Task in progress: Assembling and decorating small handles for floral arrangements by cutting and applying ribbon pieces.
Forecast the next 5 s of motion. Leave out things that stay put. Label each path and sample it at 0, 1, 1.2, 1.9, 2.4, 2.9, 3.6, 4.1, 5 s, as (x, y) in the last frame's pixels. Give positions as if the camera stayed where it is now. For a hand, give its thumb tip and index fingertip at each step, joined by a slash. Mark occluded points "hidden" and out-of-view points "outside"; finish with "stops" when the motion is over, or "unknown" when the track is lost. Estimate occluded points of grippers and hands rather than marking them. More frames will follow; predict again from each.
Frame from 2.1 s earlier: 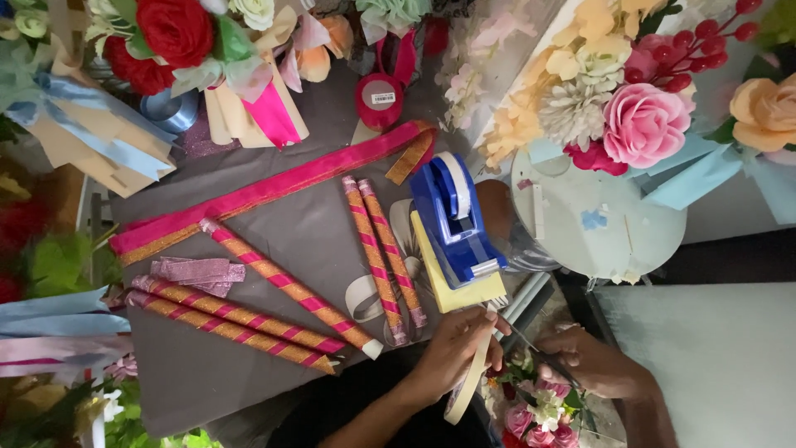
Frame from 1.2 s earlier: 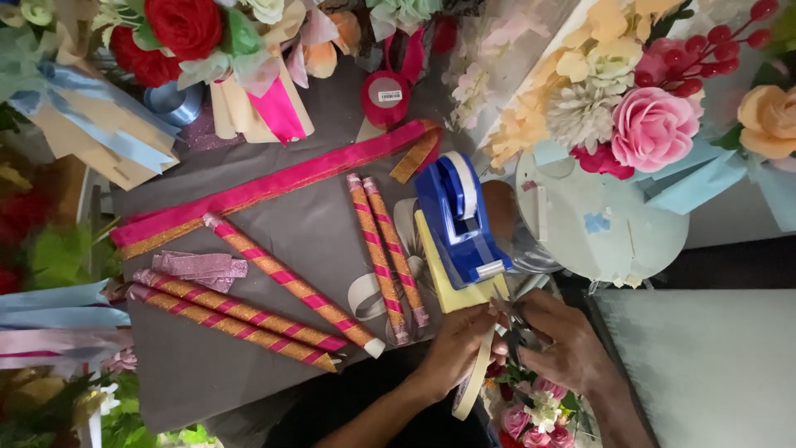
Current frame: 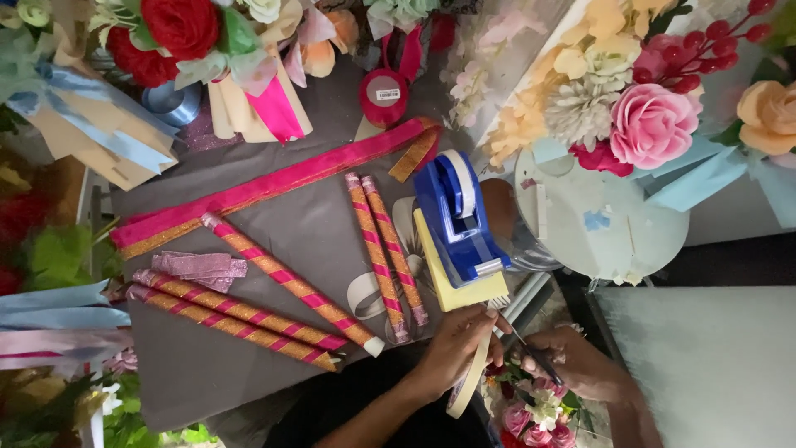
black-handled scissors: (529, 350) (528, 346) (531, 353) (553, 335) (498, 323) (529, 332) (525, 351) (523, 349) (547, 336)
right hand: (517, 360)/(518, 374) (517, 355)/(531, 374) (523, 367)/(539, 380) (536, 357)/(531, 352) (496, 345)/(504, 333) (508, 348)/(506, 342) (516, 363)/(532, 378) (513, 363)/(525, 379) (534, 356)/(532, 361)

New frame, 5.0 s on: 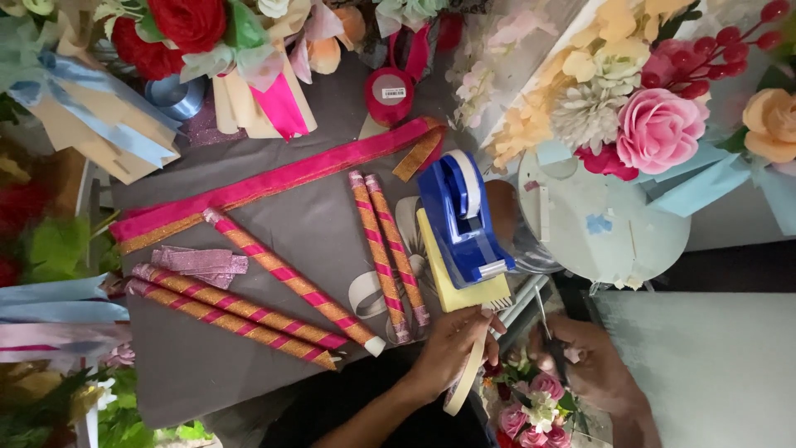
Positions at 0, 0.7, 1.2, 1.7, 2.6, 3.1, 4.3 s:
black-handled scissors: (550, 339) (500, 322) (525, 357) (520, 352) (519, 355) (537, 344) (526, 336)
right hand: (537, 358)/(534, 363) (504, 350)/(508, 330) (527, 373)/(505, 360) (508, 369)/(520, 382) (506, 368)/(519, 384) (511, 360)/(510, 340) (517, 337)/(499, 313)

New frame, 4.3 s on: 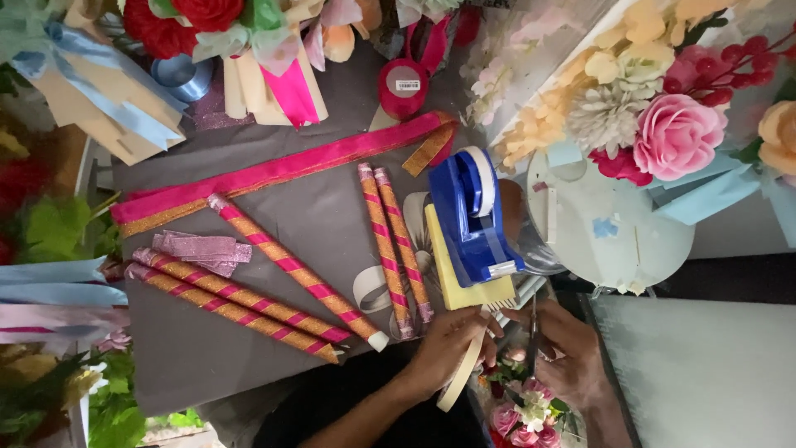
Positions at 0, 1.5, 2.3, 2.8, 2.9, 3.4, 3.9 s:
black-handled scissors: (534, 336) (527, 362) (517, 356) (524, 363) (529, 363) (536, 346) (494, 325)
right hand: (525, 336)/(506, 311) (513, 374)/(513, 383) (506, 368)/(515, 385) (516, 375)/(536, 392) (524, 376)/(526, 396) (513, 364)/(505, 333) (495, 351)/(509, 337)

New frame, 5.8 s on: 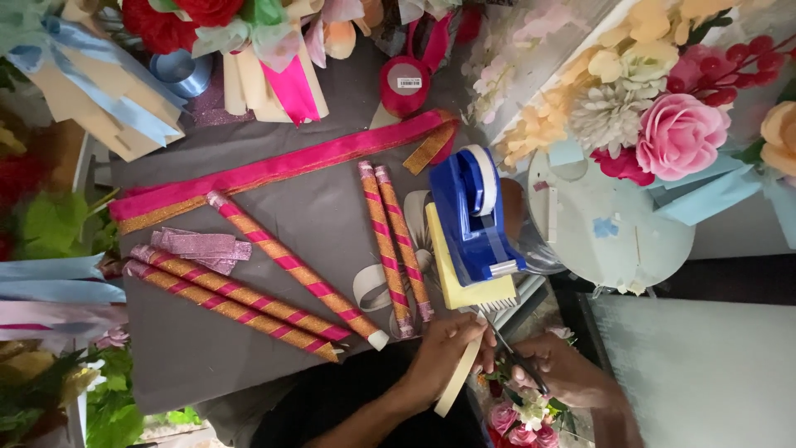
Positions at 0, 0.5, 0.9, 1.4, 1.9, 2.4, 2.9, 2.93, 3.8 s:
black-handled scissors: (512, 355) (532, 362) (533, 343) (491, 325) (499, 329) (519, 367) (511, 354) stops
right hand: (501, 368)/(516, 388) (525, 378)/(552, 392) (512, 363)/(511, 361) (495, 352)/(493, 330) (499, 343)/(477, 310) (510, 379)/(520, 397) (503, 370)/(515, 388) stops

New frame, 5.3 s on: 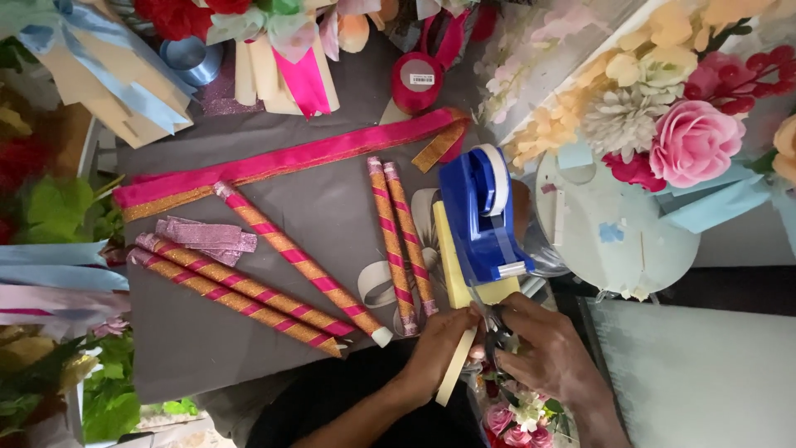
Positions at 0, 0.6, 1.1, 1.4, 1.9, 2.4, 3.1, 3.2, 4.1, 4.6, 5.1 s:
black-handled scissors: (490, 322) (504, 332) (516, 365) (513, 357) (510, 355) (515, 363) (512, 339) (491, 324) (508, 338) (509, 361) (506, 358)
left hand: (477, 306)/(480, 342) (476, 318)/(483, 347) (477, 322)/(487, 344) (476, 322)/(488, 345) (476, 321)/(488, 344) (475, 322)/(485, 345) (473, 314)/(481, 340) (477, 318)/(480, 336) (468, 317)/(484, 350) stops
right hand: (501, 342)/(496, 332) (495, 342)/(481, 319) (507, 382)/(512, 392) (503, 372)/(518, 388) (503, 369)/(519, 389) (506, 380)/(519, 397) (497, 349)/(486, 321) (489, 340)/(476, 320) (491, 344)/(492, 357) (496, 374)/(511, 393) (492, 372)/(508, 389)

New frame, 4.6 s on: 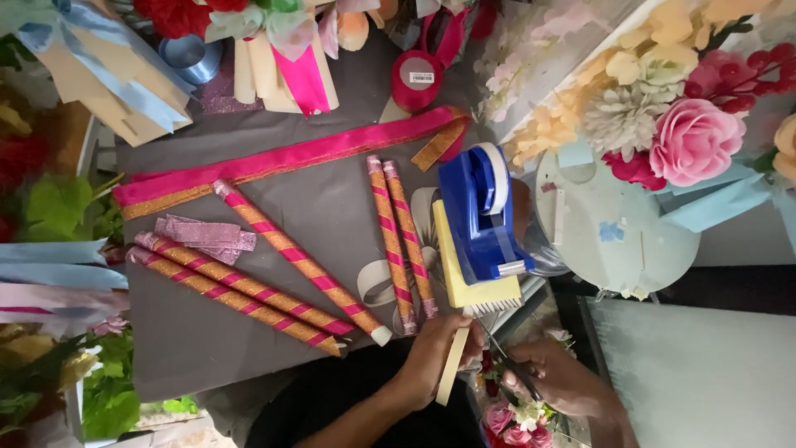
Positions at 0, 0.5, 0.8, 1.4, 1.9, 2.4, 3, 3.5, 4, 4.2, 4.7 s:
black-handled scissors: (507, 361) (505, 358) (505, 357) (503, 355) (505, 365) (531, 362) (483, 328) (477, 319) (510, 371) (500, 361) (498, 356)
left hand: (467, 317)/(483, 344) (468, 318)/(482, 345) (468, 319)/(481, 345) (468, 318)/(480, 346) (468, 321)/(478, 348) (464, 315)/(475, 342) (468, 320)/(474, 338) (457, 317)/(467, 333) (455, 319)/(472, 344) stops
right hand: (495, 373)/(510, 392) (490, 371)/(506, 389) (491, 369)/(514, 387) (491, 371)/(513, 384) (496, 376)/(520, 394) (517, 377)/(524, 388) (493, 342)/(485, 338) (476, 341)/(498, 341) (499, 384)/(493, 385) (493, 373)/(512, 391) (486, 372)/(512, 384)

